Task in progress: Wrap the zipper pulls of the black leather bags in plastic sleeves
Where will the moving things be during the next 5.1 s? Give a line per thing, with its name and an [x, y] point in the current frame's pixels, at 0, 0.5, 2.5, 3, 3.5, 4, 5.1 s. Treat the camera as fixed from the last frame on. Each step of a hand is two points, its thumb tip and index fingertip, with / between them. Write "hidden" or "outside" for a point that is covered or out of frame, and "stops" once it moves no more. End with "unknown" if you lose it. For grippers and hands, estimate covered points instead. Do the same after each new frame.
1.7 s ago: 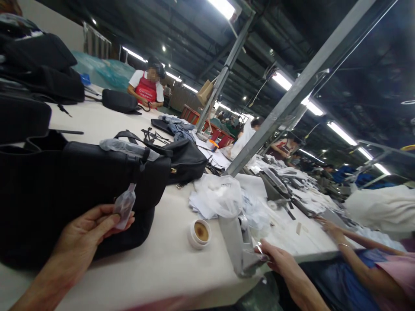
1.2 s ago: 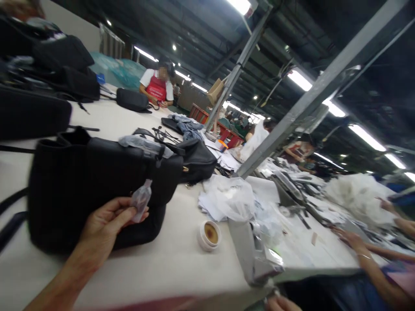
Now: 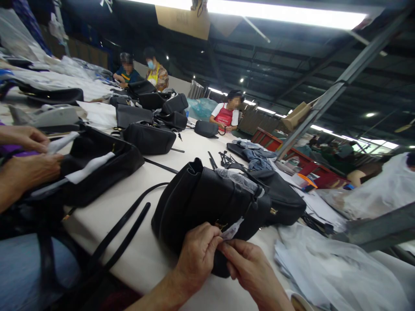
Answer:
black leather backpack with wrapped handles: [206, 212] [206, 212] [216, 216] [219, 202] [213, 191] [208, 196] [209, 198]
small translucent plastic sleeve: [231, 230] [224, 236] [235, 228] hidden hidden hidden hidden
left hand: [219, 236]/[222, 248] [222, 232]/[220, 243] [184, 240]/[178, 252] [170, 187]/[176, 175] [161, 172]/[167, 176] [177, 191]/[181, 182] [171, 182]/[167, 186]
right hand: [219, 240]/[222, 265] [227, 244]/[222, 246] [243, 183]/[240, 174] [253, 121]/[253, 110] [268, 90]/[247, 90] [231, 118]/[206, 123] [209, 147]/[201, 137]

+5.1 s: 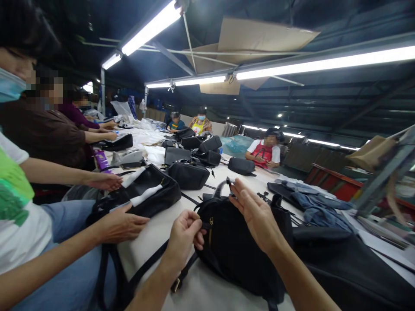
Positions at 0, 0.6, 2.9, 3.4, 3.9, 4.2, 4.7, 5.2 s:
small translucent plastic sleeve: hidden hidden hidden outside outside [266, 302] [214, 265] [204, 259]
left hand: [204, 219]/[200, 223] [210, 242]/[215, 247] unknown
right hand: [239, 192]/[232, 180] [223, 224]/[214, 202] outside outside outside [271, 301]/outside [213, 254]/[217, 262] [208, 244]/[206, 246]

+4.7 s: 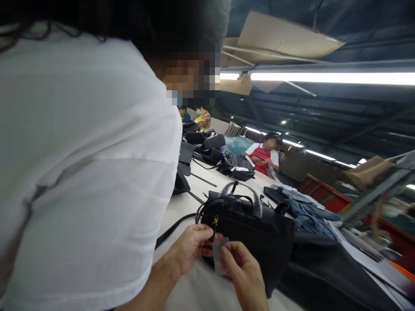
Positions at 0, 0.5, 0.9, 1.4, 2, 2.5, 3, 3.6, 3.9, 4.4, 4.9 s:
small translucent plastic sleeve: [220, 255] [212, 248] [214, 247] [212, 242] [211, 244] [211, 242] [210, 244] [211, 248] [211, 249] [210, 253] [214, 237]
left hand: [217, 232]/[213, 235] [217, 233]/[212, 239] [216, 233]/[210, 239] [215, 233]/[206, 230] [215, 233]/[209, 230] [217, 230]/[210, 239] [215, 233]/[208, 238] [213, 236]/[211, 241] [212, 236]/[213, 243] [217, 239]/[210, 244] [220, 235]/[217, 239]
right hand: [221, 245]/[222, 253] [217, 236]/[212, 237] [217, 237]/[213, 236] [221, 233]/[215, 232] [217, 229]/[213, 233] [217, 226]/[214, 228] [217, 230]/[212, 232] [216, 231]/[213, 240] [217, 232]/[213, 243] [215, 235]/[212, 244] [211, 244]/[213, 231]

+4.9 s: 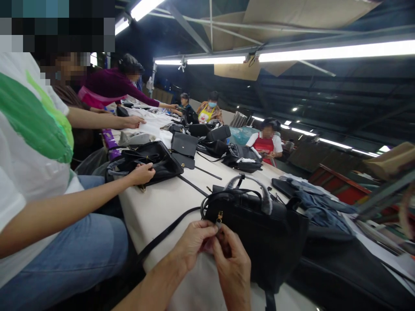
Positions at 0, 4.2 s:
small translucent plastic sleeve: [216, 232] [216, 218]
left hand: [222, 230]/[219, 233] [223, 219]/[216, 227]

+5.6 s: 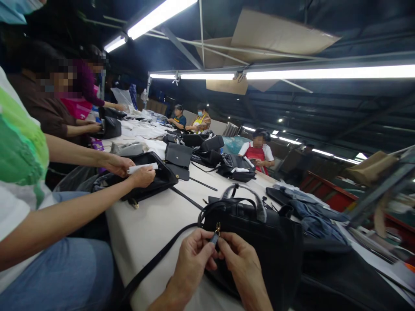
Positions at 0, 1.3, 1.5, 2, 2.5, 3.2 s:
black leather backpack with wrapped handles: [252, 251] [252, 251] [252, 251] [247, 249] [243, 232] [214, 168]
small translucent plastic sleeve: [214, 241] [214, 244] [212, 255] hidden hidden hidden
left hand: [218, 243]/[216, 240] [218, 248]/[209, 243] [207, 238]/[205, 236] [224, 231]/[227, 224] unknown
right hand: [218, 236]/[214, 239] [217, 242]/[214, 247] [234, 232]/[234, 230] [256, 184]/[248, 190] [280, 172]/[267, 167] [288, 235]/[277, 223]

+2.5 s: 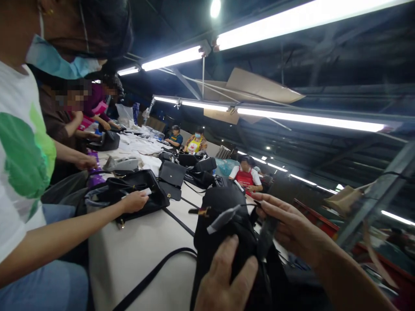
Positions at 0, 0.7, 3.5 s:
black leather backpack with wrapped handles: [230, 251] [208, 190] [208, 190]
black leather backpack with gold clasp: [310, 292] [310, 292] [271, 290]
right hand: [258, 199]/[250, 194] [271, 260]/[262, 248] [258, 287]/[249, 289]

